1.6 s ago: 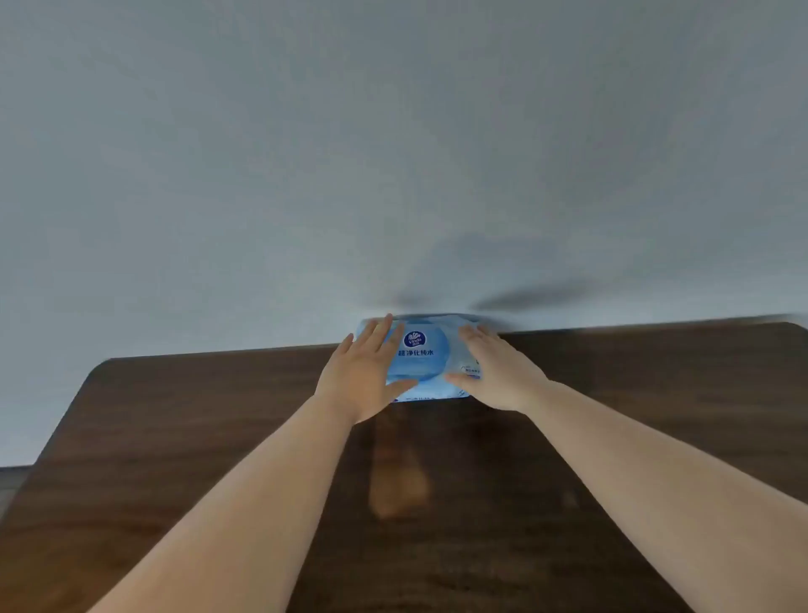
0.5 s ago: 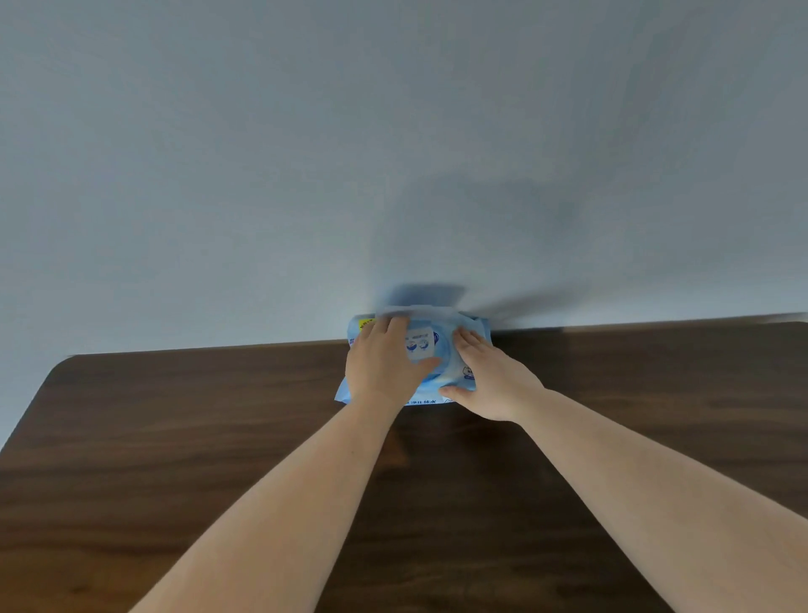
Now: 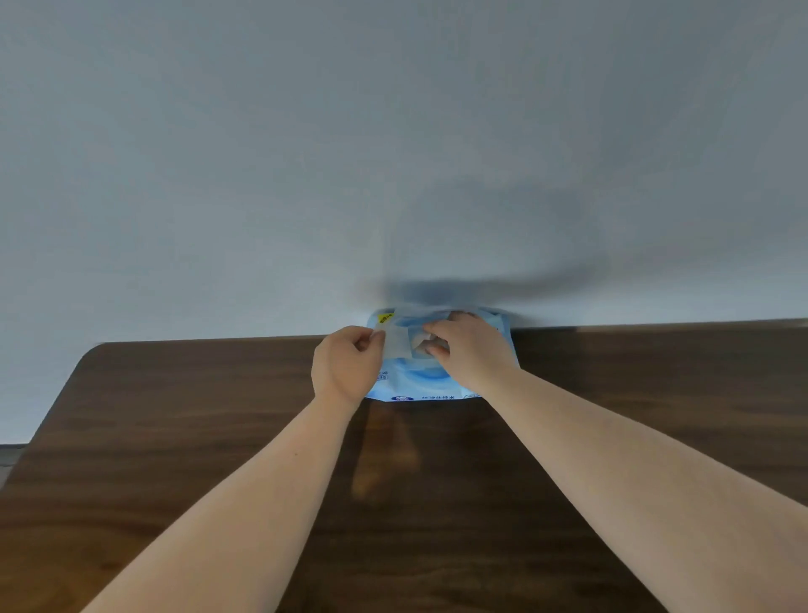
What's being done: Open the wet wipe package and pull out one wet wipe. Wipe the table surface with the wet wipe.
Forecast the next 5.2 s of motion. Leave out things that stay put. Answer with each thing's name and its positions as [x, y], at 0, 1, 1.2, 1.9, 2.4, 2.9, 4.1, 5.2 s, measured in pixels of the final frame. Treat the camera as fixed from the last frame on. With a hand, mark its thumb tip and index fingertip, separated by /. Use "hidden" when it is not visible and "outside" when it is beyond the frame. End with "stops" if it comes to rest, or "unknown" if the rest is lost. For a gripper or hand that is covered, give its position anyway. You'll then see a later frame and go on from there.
white wet wipe: [422, 341] [437, 322] [407, 341] [246, 434] [176, 464] [109, 448] [603, 443] outside
left hand: [376, 331]/[378, 346] [389, 310]/[396, 321] [367, 311]/[382, 336] [206, 421]/[226, 423] [142, 574]/[56, 527] [139, 582]/[48, 535] [504, 545]/[446, 447] [677, 534]/[604, 425]
right hand: [427, 339]/[424, 324] [464, 310]/[467, 307] [438, 325]/[439, 324] [236, 408]/[247, 410] [139, 474]/[168, 452] [68, 484]/[98, 428] [569, 458]/[589, 412] [760, 460]/[799, 435]

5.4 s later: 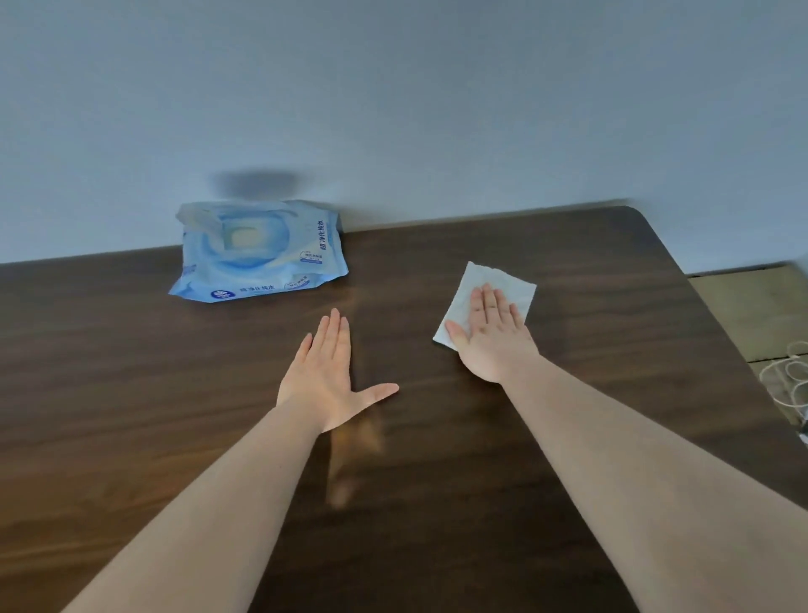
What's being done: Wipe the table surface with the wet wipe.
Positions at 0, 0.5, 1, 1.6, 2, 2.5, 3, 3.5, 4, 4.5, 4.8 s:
white wet wipe: [485, 307] [188, 352] outside [47, 367] [326, 320] [586, 297] [680, 348] [488, 370] [155, 436] outside outside
left hand: [398, 382]/[345, 311] [66, 486]/outside outside [19, 495]/outside [200, 425]/[156, 368] [459, 363]/[419, 296] [487, 367]/[445, 298] [336, 413]/[288, 349] outside outside outside
right hand: [451, 320]/[479, 286] [151, 380]/[175, 328] outside [4, 400]/[28, 345] [291, 334]/[317, 290] [554, 302]/[584, 279] [638, 350]/[673, 328] [459, 392]/[470, 342] [116, 483]/[125, 415] outside outside

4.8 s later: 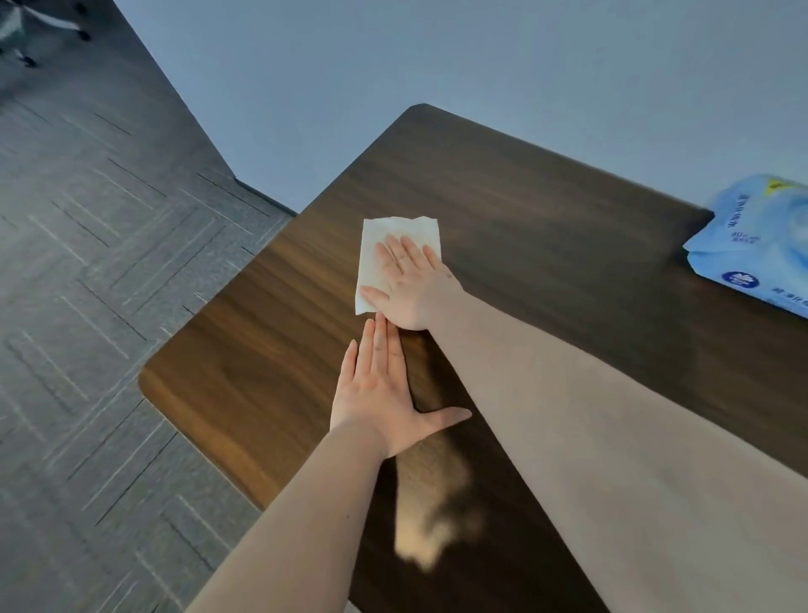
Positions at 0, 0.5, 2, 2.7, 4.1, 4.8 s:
white wet wipe: [398, 264] [547, 342] outside outside [473, 368] outside
left hand: [466, 405]/[393, 313] [475, 413]/[405, 321] outside [602, 471]/[546, 345] [378, 405]/[342, 323] outside/[803, 512]
right hand: [367, 282]/[380, 239] [510, 360]/[530, 309] outside [796, 487]/outside [433, 384]/[466, 334] outside

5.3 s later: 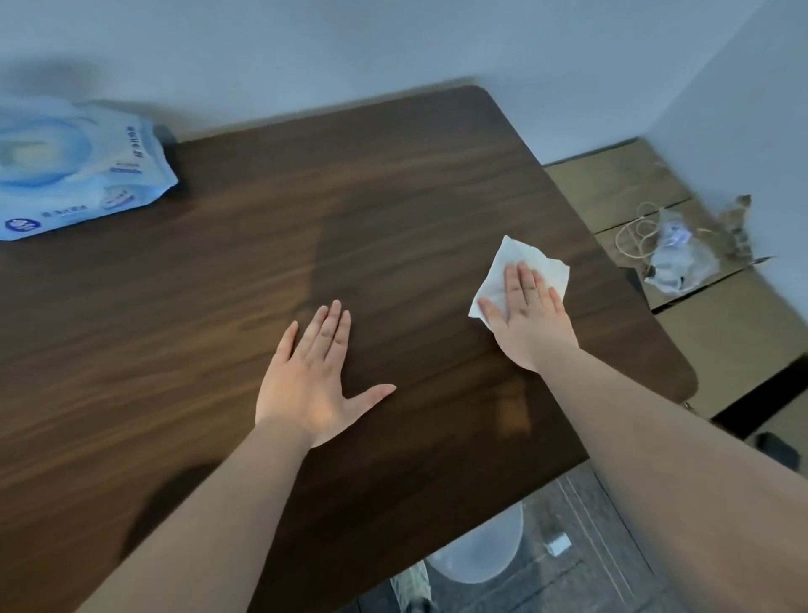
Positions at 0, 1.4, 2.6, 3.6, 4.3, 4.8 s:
white wet wipe: [519, 284] [25, 460] outside [489, 311] [496, 380] outside
left hand: [391, 376]/[344, 300] outside outside [346, 411]/[273, 328] [296, 428]/[232, 358] outside
right hand: [485, 298]/[513, 264] outside outside [454, 329]/[484, 289] [460, 407]/[482, 347] outside

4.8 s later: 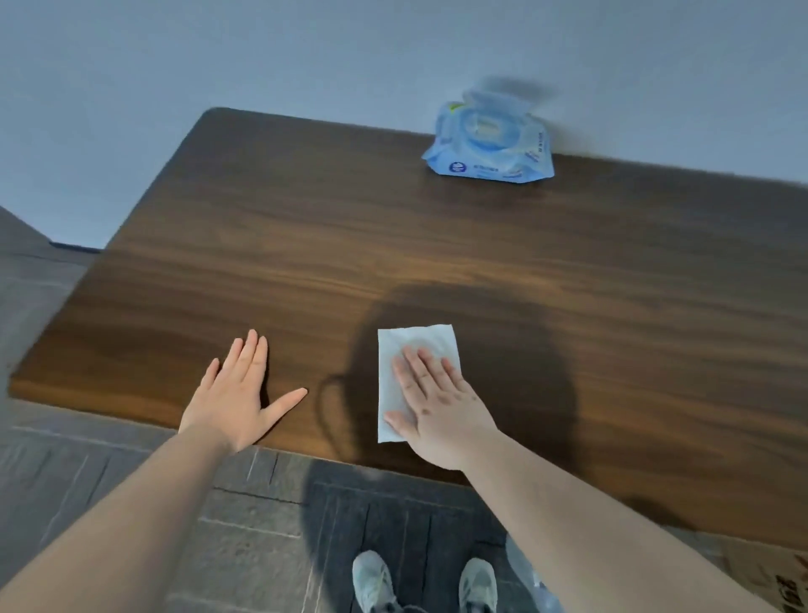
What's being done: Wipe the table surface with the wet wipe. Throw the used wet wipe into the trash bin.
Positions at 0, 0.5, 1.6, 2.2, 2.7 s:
white wet wipe: [418, 380] [207, 374] [531, 382] outside outside
left hand: [304, 388]/[259, 333] [171, 402]/[132, 356] [429, 360]/[404, 306] [758, 464]/[742, 392] outside
right hand: [388, 408]/[397, 353] [171, 407]/[184, 352] [499, 398]/[519, 349] [801, 504]/outside outside

